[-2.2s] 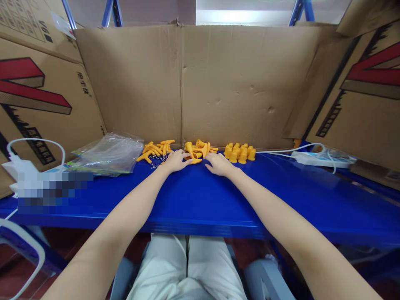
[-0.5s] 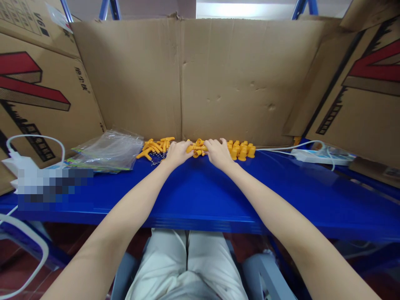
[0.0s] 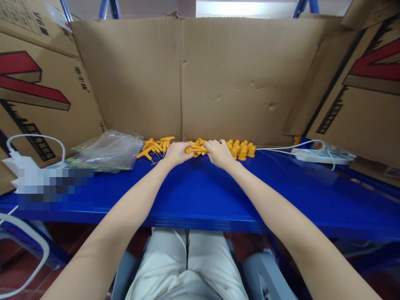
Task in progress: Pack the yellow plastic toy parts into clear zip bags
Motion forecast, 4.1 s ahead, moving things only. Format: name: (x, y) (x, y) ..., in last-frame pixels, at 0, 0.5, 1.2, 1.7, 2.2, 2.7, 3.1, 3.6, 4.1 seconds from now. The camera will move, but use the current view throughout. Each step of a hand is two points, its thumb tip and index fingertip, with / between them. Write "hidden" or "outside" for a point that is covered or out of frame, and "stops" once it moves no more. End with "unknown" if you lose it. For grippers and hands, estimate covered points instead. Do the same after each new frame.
yellow T-shaped corkscrew handle: (189, 150) (188, 150) (169, 155) (171, 155) hidden hidden hidden hidden hidden
yellow flared plastic cap: (204, 149) (204, 152) (213, 146) (261, 142) (252, 152) stops
yellow T-shaped corkscrew handle: hidden hidden hidden hidden hidden hidden (194, 134) (196, 133) (188, 147)
yellow flared plastic cap: hidden hidden hidden hidden hidden hidden hidden (213, 147) (206, 152)
left hand: (192, 152)/(193, 147) (190, 152)/(192, 149) (167, 147)/(170, 145) (169, 150)/(172, 148) (181, 146)/(184, 145) (190, 154)/(190, 150) (196, 134)/(194, 131) (209, 153)/(214, 142) (188, 149)/(192, 143)
right hand: (208, 151)/(205, 148) (205, 154)/(204, 151) (216, 147)/(212, 144) (259, 143)/(263, 141) (248, 146)/(251, 148) (247, 139)/(246, 136) (221, 137)/(221, 138) (211, 131)/(203, 138) (200, 153)/(198, 150)

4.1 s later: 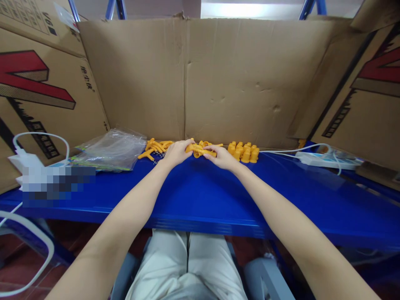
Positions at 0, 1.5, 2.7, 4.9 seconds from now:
yellow T-shaped corkscrew handle: (191, 148) (172, 140) (160, 146) hidden
yellow flared plastic cap: (209, 153) (236, 134) (258, 151) (262, 157)
left hand: (191, 150)/(195, 144) (174, 144)/(173, 140) (169, 149)/(167, 146) (201, 153)/(202, 138)
right hand: (203, 154)/(201, 151) (233, 134)/(236, 133) (260, 149)/(264, 144) (218, 136)/(222, 138)

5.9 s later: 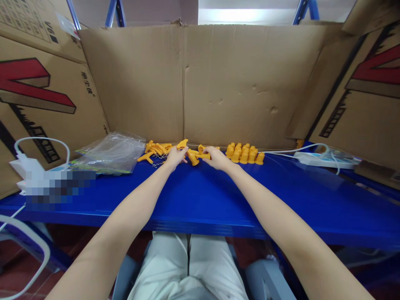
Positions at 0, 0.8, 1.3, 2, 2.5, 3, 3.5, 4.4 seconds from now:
yellow T-shaped corkscrew handle: (182, 145) (182, 144) (192, 149) (191, 149) (192, 156) (179, 146) (162, 144) hidden
yellow flared plastic cap: hidden (202, 150) (204, 152) (205, 148) (204, 149) (229, 145) (232, 150) (238, 159)
left hand: (188, 147)/(189, 151) (189, 143)/(187, 136) (195, 154)/(197, 145) (194, 152)/(194, 145) (199, 158)/(197, 160) (186, 149)/(186, 145) (174, 153)/(170, 145) (191, 154)/(191, 144)
right hand: (204, 158)/(202, 155) (203, 142)/(199, 149) (202, 154)/(202, 153) (207, 149)/(204, 146) (209, 145)/(204, 146) (226, 149)/(229, 144) unknown

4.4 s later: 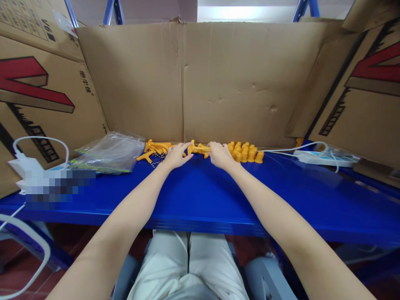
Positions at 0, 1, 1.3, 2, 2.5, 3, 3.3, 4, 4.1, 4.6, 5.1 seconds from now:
yellow T-shaped corkscrew handle: (191, 148) (189, 150) (188, 150) (188, 149) (168, 142) (166, 141) (165, 147) hidden hidden hidden hidden
yellow flared plastic cap: (206, 150) (205, 148) (203, 149) (204, 150) (210, 149) (209, 150) (209, 150) (245, 156) (245, 156) (246, 160) (247, 160)
left hand: (190, 153)/(190, 143) (191, 152)/(192, 145) (190, 153)/(191, 146) (189, 151)/(191, 146) (170, 146)/(174, 144) (166, 147)/(172, 144) (168, 151)/(172, 148) (174, 151)/(174, 147) (174, 151)/(174, 147) (177, 152)/(178, 147) (179, 155)/(184, 152)
right hand: (208, 153)/(207, 149) (205, 149)/(203, 145) (204, 151)/(203, 149) (203, 151)/(202, 149) (211, 150)/(209, 148) (209, 152)/(207, 149) (209, 151)/(208, 149) (243, 153)/(242, 149) (247, 156)/(245, 151) (245, 152)/(246, 148) (205, 154)/(204, 149)

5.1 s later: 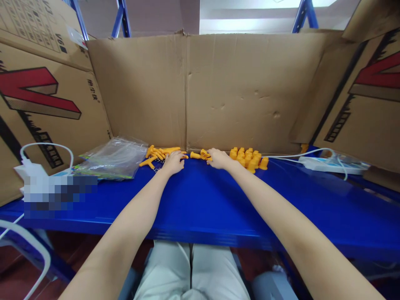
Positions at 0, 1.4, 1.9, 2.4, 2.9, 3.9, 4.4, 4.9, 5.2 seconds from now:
yellow T-shaped corkscrew handle: hidden (193, 154) (191, 157) (190, 156) (194, 153) (193, 156) (193, 156) (194, 160) (178, 150)
left hand: (182, 160)/(187, 157) (193, 159)/(198, 154) (194, 161)/(196, 158) (193, 160)/(195, 156) (194, 156)/(197, 141) (196, 162)/(194, 152) (197, 162)/(194, 153) (195, 166)/(196, 165) (178, 154)/(181, 149)
right hand: (208, 160)/(207, 154) (208, 161)/(206, 161) (209, 158)/(208, 157) (208, 158)/(206, 155) (207, 160)/(205, 156) (210, 160)/(207, 157) (211, 158)/(209, 158) (217, 153)/(211, 152) (214, 155)/(210, 153)

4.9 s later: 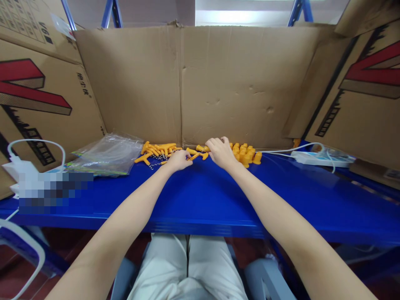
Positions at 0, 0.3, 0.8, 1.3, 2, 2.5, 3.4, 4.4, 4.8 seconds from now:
yellow T-shaped corkscrew handle: (189, 156) (174, 146) (161, 148) hidden hidden hidden hidden hidden hidden
yellow flared plastic cap: (208, 149) (208, 149) (208, 149) (251, 138) (256, 158) (256, 158) (253, 161) stops
yellow T-shaped corkscrew handle: hidden (204, 156) (204, 156) (204, 156) (204, 156) (204, 156) (202, 156) (185, 151) (189, 156)
yellow flared plastic cap: hidden (190, 151) (190, 151) (190, 151) (190, 151) (190, 151) (190, 149) (204, 152) (203, 150)
left hand: (190, 162)/(191, 160) (173, 150)/(176, 146) (170, 152)/(166, 150) (167, 152)/(167, 148) (174, 152)/(169, 145) (175, 152)/(171, 146) (176, 151)/(177, 144) (187, 154)/(190, 145) (192, 159)/(192, 157)
right hand: (212, 149)/(206, 148) (209, 151)/(205, 148) (206, 150)/(206, 148) (245, 141)/(252, 139) (256, 161)/(256, 157) (256, 154)/(257, 152) (199, 154)/(196, 150) (200, 155)/(199, 151) (208, 150)/(203, 151)

